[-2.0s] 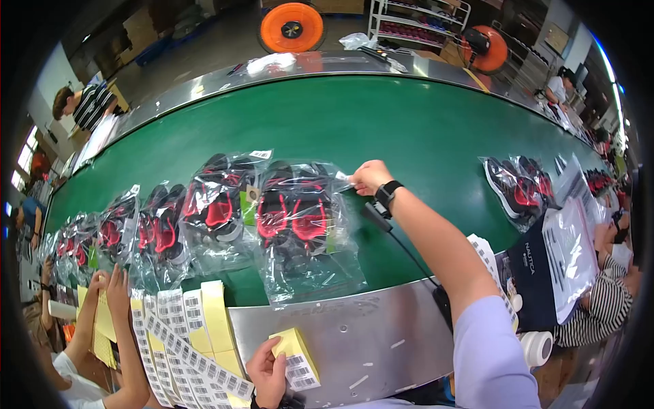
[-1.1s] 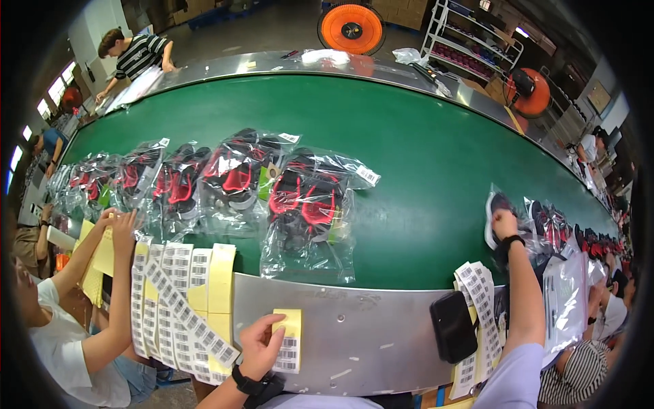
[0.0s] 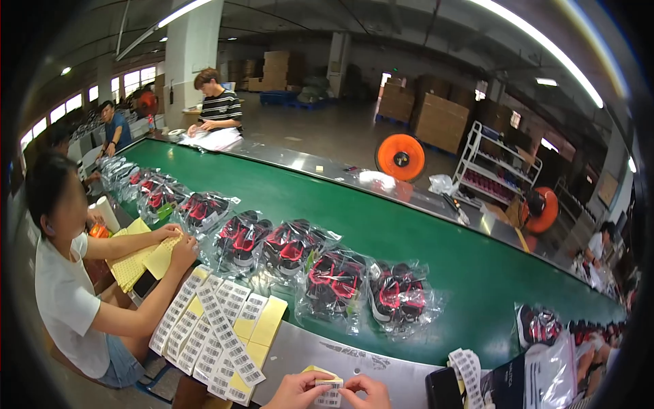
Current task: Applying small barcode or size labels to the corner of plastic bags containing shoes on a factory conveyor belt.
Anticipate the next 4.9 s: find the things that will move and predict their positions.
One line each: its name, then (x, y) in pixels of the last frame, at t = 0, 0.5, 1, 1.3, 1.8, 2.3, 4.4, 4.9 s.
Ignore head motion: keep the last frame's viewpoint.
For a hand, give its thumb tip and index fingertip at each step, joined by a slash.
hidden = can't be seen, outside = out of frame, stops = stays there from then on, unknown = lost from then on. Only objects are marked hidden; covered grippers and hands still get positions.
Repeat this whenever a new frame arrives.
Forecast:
short barcode label strip with yellow backing: (326, 389) (325, 385) (313, 370) (319, 364) (316, 387) (308, 388) (308, 378) (322, 364)
bagged pair of black and red shoes: (401, 297) (401, 297) (401, 297) (394, 289) (365, 284) (326, 279) stops
bagged pair of black and red shoes: (538, 325) (538, 325) (538, 325) (538, 325) (538, 325) (538, 325) hidden (383, 306)
small white barcode sticker: hidden hidden hidden hidden (305, 281) (427, 254) (374, 262) (374, 262)
left hand: (326, 388)/(331, 377) (327, 385)/(330, 371) (315, 365)/(313, 352) (321, 370)/(319, 355) (310, 378)/(308, 364) (299, 383)/(301, 368) (311, 378)/(312, 368) (324, 369)/(327, 360)
right hand: (342, 390)/(343, 387) (342, 387)/(342, 384) (406, 317)/(413, 277) (418, 289)/(411, 262) (388, 311)/(379, 291) (416, 267)/(431, 260) unknown

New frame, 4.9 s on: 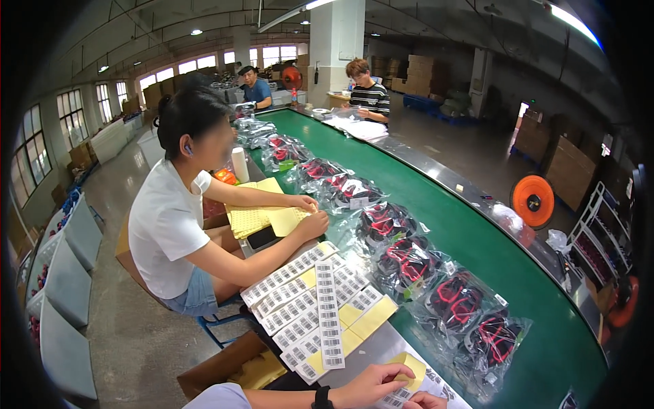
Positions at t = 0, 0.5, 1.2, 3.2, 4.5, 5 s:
short barcode label strip with yellow backing: (405, 378) (401, 393) (385, 408) (365, 391) (357, 399) (356, 398)
bagged pair of black and red shoes: (496, 346) (496, 346) (496, 346) (496, 346) (496, 346) (468, 313)
small white barcode sticker: hidden hidden hidden hidden (528, 306) (512, 327)
left hand: (405, 384)/(411, 377) outside/(414, 400) outside (376, 380)/(381, 364) (361, 392)/(371, 382) (361, 391)/(369, 380)
right hand: (404, 406)/(404, 407) outside outside (444, 385)/(471, 365) (512, 318)/(526, 311) (491, 338)/(509, 332)

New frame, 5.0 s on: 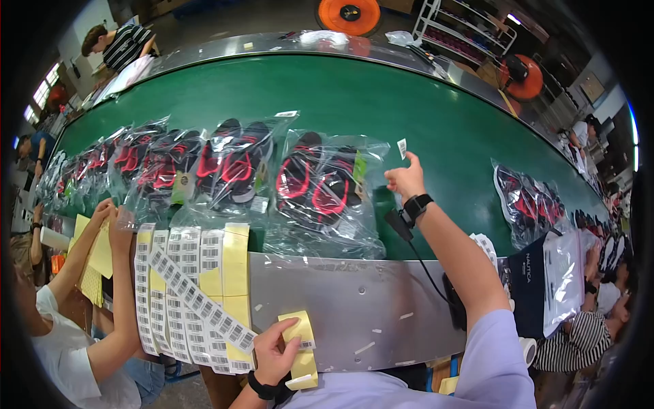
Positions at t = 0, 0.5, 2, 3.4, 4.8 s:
short barcode label strip with yellow backing: (300, 348) (298, 347) (298, 347) (292, 340) (329, 336)
bagged pair of black and red shoes: (322, 186) (314, 187) (289, 185) (283, 153) (283, 153)
bagged pair of black and red shoes: (516, 199) (516, 199) (516, 199) (487, 190) (369, 174)
small white barcode sticker: (403, 147) (394, 123) (344, 165) (312, 100) (312, 100)
left hand: (298, 338)/(294, 321) (298, 339)/(294, 323) (298, 338)/(294, 323) (287, 332)/(288, 322) (337, 353)/(339, 341)
right hand: (386, 172)/(403, 152) (371, 141)/(394, 129) (354, 167)/(369, 152) (495, 205)/(505, 199) (356, 351)/(359, 349)

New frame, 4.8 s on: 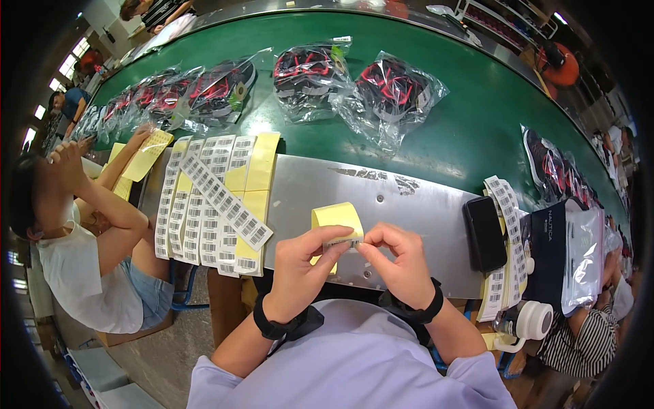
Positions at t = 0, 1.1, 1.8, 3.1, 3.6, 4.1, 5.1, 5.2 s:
short barcode label strip with yellow backing: (337, 225) (319, 248) (312, 245) (242, 310) hidden hidden hidden hidden
long barcode label strip: (225, 202) (225, 202) (225, 202) (225, 202) (231, 203) (309, 253) (371, 262) (367, 264)
bagged pair of black and red shoes: (393, 94) (393, 94) (368, 102) (342, 80) stops
small white barcode sticker: (349, 241) (447, 124) (428, 89) hidden hidden (364, 73) stops
left hand: (343, 246)/(347, 231) (313, 229)/(310, 209) (306, 246)/(309, 234) (255, 332)/(255, 337) (277, 315)/(272, 310) (316, 231)/(332, 240) (380, 230)/(386, 220) (373, 228)/(378, 218)
right hand: (364, 248)/(367, 248) (455, 136)/(452, 135) (433, 91)/(431, 93) (288, 237)/(267, 221) (283, 237)/(275, 231) (362, 267)/(355, 254) (407, 228)/(410, 220) (405, 229)/(409, 225)

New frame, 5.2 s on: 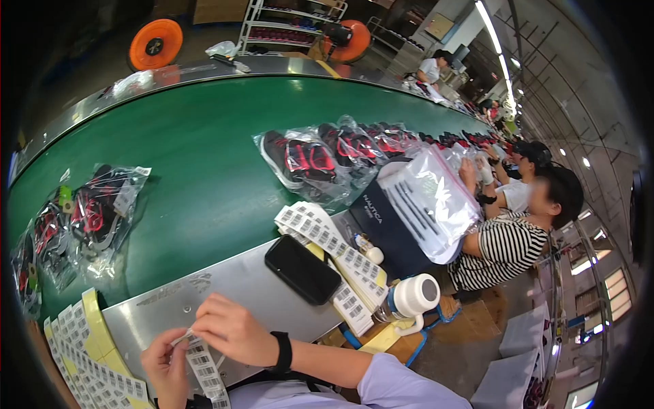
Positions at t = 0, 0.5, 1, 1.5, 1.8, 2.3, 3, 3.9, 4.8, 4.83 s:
long barcode label strip: (204, 370) (210, 348) (217, 345) (220, 342) (221, 340) (223, 339) (204, 341) (199, 336) (203, 335) (204, 335)
bagged pair of black and red shoes: (301, 162) (301, 162) (301, 162) (301, 162) (301, 162) (301, 162) (233, 166) (156, 219) (143, 218) (143, 217)
long barcode label strip: (335, 248) (335, 248) (339, 232) (350, 236) (351, 234) stops
small white barcode sticker: (184, 336) hidden hidden hidden hidden hidden hidden (192, 133) (196, 157) (199, 160)
left hand: (184, 342)/(181, 331) (171, 323)/(158, 298) (175, 310)/(167, 293) (179, 309)/(171, 293) (181, 306)/(173, 291) (186, 305)/(178, 290) (179, 319)/(171, 300) (168, 330)/(151, 309) stops
right hand: (201, 333)/(201, 328) (242, 298)/(240, 289) (355, 265)/(361, 229) (362, 268)/(372, 234) (360, 266)/(372, 230) (370, 249)/(388, 208) (230, 175)/(214, 140) (186, 158)/(202, 138) (187, 180)/(201, 161) (189, 185)/(204, 167)

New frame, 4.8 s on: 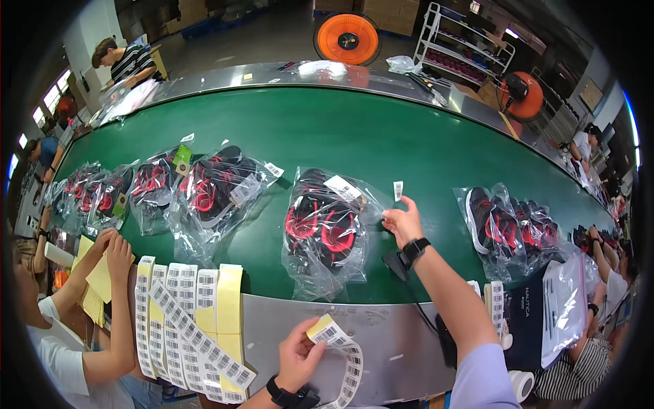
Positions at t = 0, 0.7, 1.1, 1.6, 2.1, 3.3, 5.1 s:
long barcode label strip: (353, 360) (354, 357) (355, 358) (356, 349) (351, 363) (357, 370) (311, 400)
bagged pair of black and red shoes: (327, 225) (310, 226) (305, 223) (273, 234) (276, 200) stops
bagged pair of black and red shoes: (494, 224) (494, 224) (494, 224) (494, 224) (494, 224) (442, 211) (302, 257)
small white barcode sticker: (399, 190) (369, 181) (369, 189) (360, 191) hidden (315, 165) (315, 165)
left hand: (322, 344)/(313, 320) (324, 343)/(317, 318) (327, 343)/(320, 319) (332, 341)/(329, 319) (320, 341)/(319, 322) (314, 345)/(317, 333) (306, 370)/(307, 359)
right hand: (384, 211)/(398, 197) (374, 178)/(379, 178) (373, 194)/(382, 176) (295, 278)/(277, 245) (325, 169)/(331, 147) (452, 212)/(458, 201) (328, 364)/(327, 361)

